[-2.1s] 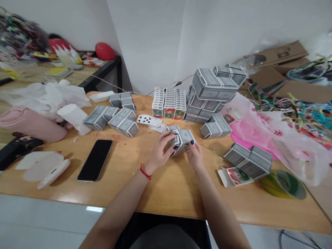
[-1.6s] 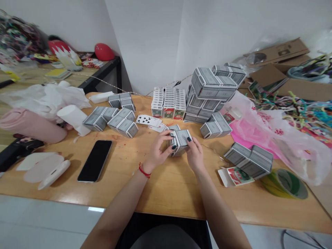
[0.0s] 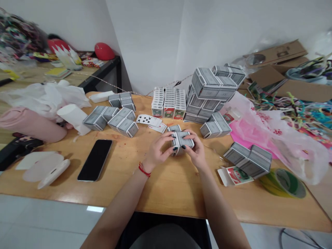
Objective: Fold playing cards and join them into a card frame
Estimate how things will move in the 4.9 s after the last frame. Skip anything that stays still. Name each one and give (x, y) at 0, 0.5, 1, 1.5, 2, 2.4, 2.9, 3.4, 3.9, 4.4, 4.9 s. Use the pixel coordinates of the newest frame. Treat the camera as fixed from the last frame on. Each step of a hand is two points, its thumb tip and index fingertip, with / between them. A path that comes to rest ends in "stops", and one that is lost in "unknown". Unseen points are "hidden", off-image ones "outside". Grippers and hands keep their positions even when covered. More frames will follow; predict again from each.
left hand: (174, 149)/(176, 140) (175, 148)/(175, 139) (178, 149)/(177, 133) (173, 144)/(171, 128) (181, 164)/(180, 138) (183, 166)/(180, 139) (182, 163)/(180, 138) (183, 159)/(182, 138) (182, 156)/(185, 142) (182, 156)/(186, 142) (186, 159)/(186, 141)
right hand: (185, 147)/(185, 140) (184, 146)/(184, 139) (184, 144)/(186, 134) (177, 145)/(181, 131) (190, 139)/(191, 135) (192, 142)/(195, 128) stops

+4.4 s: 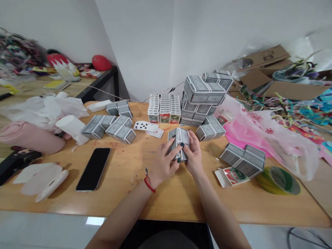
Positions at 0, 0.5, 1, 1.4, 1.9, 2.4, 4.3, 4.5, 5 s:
left hand: (178, 160)/(182, 146) (182, 163)/(181, 145) (179, 160)/(174, 141) (178, 158)/(177, 141) (177, 157)/(179, 145) (177, 157)/(180, 149) (170, 152)/(169, 137) (170, 148)/(169, 139) (171, 148)/(170, 139)
right hand: (185, 145)/(191, 132) (186, 145)/(191, 132) (186, 144)/(193, 132) (184, 143)/(182, 141) (185, 143)/(184, 140) (186, 142)/(186, 140) (186, 142)/(184, 139) (186, 142)/(185, 136) (186, 142)/(185, 135)

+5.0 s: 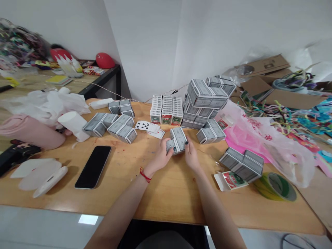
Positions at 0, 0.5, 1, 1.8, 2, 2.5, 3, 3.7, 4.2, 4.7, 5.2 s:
gray L-shaped playing card block: (177, 141) (177, 142) (175, 150) (174, 155) (174, 158) (174, 160) (173, 157) (168, 143) (175, 144) (176, 147) (178, 147)
left hand: (172, 150)/(171, 140) (171, 146)/(168, 138) (172, 164)/(169, 147) (166, 148)/(169, 140) (173, 150)/(176, 141) (173, 149)/(177, 143) (173, 143)/(174, 148) (158, 134)/(164, 135) (169, 147)/(163, 131) (173, 154)/(168, 139) (175, 158)/(171, 136)
right hand: (187, 144)/(186, 137) (187, 144)/(186, 138) (187, 146)/(184, 141) (182, 148)/(180, 139) (182, 149)/(181, 138) (182, 147)/(180, 142) (182, 142)/(181, 145) (186, 143)/(178, 143) (186, 151)/(189, 134) (183, 156)/(189, 138) (185, 157)/(190, 137)

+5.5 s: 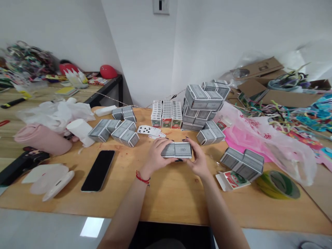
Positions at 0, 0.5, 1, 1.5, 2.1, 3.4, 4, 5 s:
left hand: (176, 160)/(174, 143) (177, 159)/(175, 143) (177, 157)/(179, 149) (179, 157)/(176, 140) (178, 155)/(176, 141) (177, 156)/(180, 144) (177, 153)/(175, 139) (176, 156)/(174, 145)
right hand: (182, 158)/(187, 140) (183, 157)/(188, 140) (184, 156)/(189, 139) (184, 155)/(190, 138) (185, 155)/(190, 139) (182, 155)/(183, 144) (181, 155)/(185, 140) (189, 155)/(189, 145)

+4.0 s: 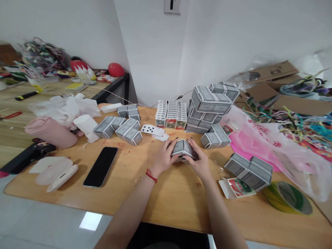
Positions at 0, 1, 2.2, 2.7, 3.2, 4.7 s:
left hand: (180, 155)/(178, 140) (179, 158)/(177, 147) (181, 162)/(179, 144) (181, 161)/(180, 145) (182, 162)/(180, 146) (181, 157)/(174, 137)
right hand: (184, 157)/(189, 142) (192, 158)/(192, 148) (189, 161)/(193, 143) (189, 161)/(192, 144) (189, 161)/(192, 143) (185, 156)/(182, 147)

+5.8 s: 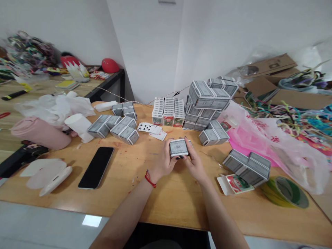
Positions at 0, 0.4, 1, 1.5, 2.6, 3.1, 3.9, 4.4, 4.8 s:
gray L-shaped playing card block: (178, 148) (179, 147) (179, 143) (181, 141) (174, 141) (174, 148) stops
left hand: (178, 157)/(173, 140) (179, 155)/(173, 140) (174, 151)/(175, 141) (175, 152)/(176, 144) unknown
right hand: (182, 156)/(186, 139) (183, 154)/(185, 140) (184, 152)/(179, 145) (185, 149)/(181, 146) (190, 148)/(191, 138) (185, 153)/(186, 141) (183, 156)/(185, 145) (182, 155)/(185, 145) (180, 157)/(183, 146)

